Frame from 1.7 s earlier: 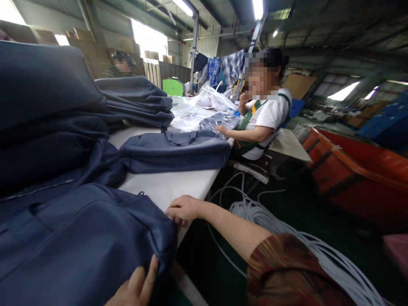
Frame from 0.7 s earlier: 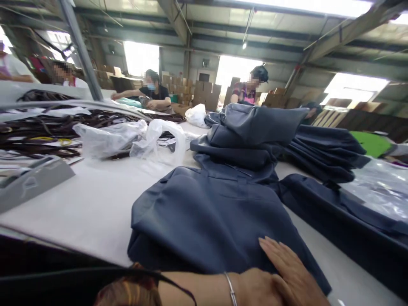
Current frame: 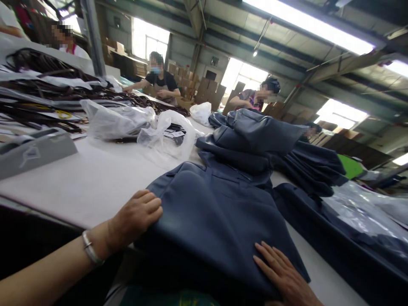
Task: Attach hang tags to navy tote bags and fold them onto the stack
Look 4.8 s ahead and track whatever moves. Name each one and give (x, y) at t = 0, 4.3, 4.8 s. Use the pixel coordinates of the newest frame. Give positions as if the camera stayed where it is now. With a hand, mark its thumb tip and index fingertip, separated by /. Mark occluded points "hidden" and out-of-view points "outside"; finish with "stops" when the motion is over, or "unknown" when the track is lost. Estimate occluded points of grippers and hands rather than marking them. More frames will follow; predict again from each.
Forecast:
navy tote bag: (217, 225) (213, 189) (213, 189)
black and white hang tag set: hidden (172, 131) (165, 139)
left hand: (156, 212)/(161, 218) (182, 136)/(178, 136) (164, 132)/(163, 137)

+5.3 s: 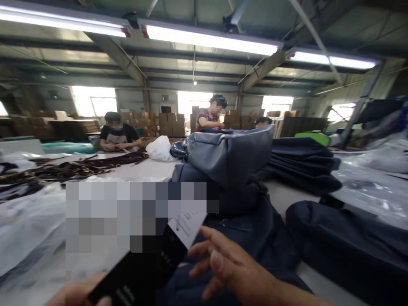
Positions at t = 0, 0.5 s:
black and white hang tag set: (115, 268) (201, 277)
right hand: (208, 268)/(187, 241) (208, 266)/(197, 270)

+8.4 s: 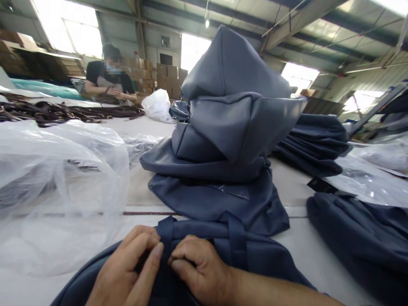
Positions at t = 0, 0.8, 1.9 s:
black and white hang tag set: (184, 272) (201, 291) (191, 261)
left hand: (161, 246)/(158, 260) (171, 245)/(158, 259) (152, 246)/(151, 248)
right hand: (171, 268)/(167, 276) (184, 241)/(181, 249) (187, 294)/(192, 248)

